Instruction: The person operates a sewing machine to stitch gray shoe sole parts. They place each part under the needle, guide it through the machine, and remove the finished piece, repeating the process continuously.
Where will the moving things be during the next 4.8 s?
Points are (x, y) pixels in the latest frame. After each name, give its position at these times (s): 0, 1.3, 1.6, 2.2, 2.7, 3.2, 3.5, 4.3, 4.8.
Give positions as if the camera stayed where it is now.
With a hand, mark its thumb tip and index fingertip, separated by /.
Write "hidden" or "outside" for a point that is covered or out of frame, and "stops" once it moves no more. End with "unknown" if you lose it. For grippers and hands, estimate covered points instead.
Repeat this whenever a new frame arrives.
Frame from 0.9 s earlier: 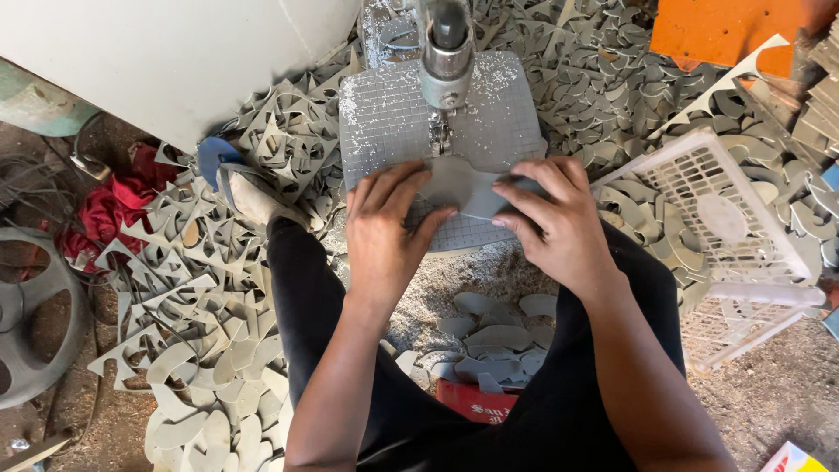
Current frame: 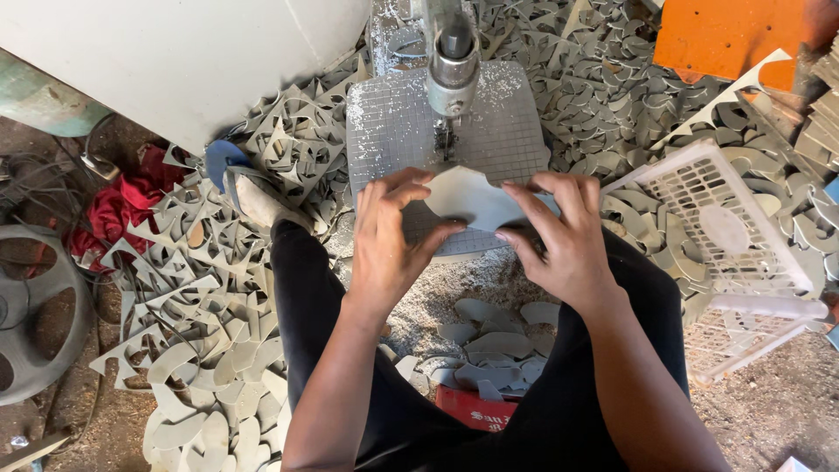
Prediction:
flat gray shoe sole piece: (472, 201) (461, 193) (460, 193) (460, 189) (462, 187) (460, 184) (458, 178) (456, 172) (458, 168)
left hand: (464, 229)/(420, 190) (451, 216)/(423, 172) (450, 217)/(423, 171) (450, 211)/(424, 167) (451, 204)/(426, 163) (460, 199)/(425, 154) (470, 201)/(419, 146) (461, 192)/(422, 127) (454, 182)/(426, 119)
right hand: (500, 233)/(508, 189) (486, 227)/(487, 184) (485, 225)/(487, 184) (486, 221)/(489, 181) (485, 214)/(493, 175) (481, 213)/(492, 172) (477, 210)/(493, 172) (461, 207)/(486, 176) (456, 201)/(488, 175)

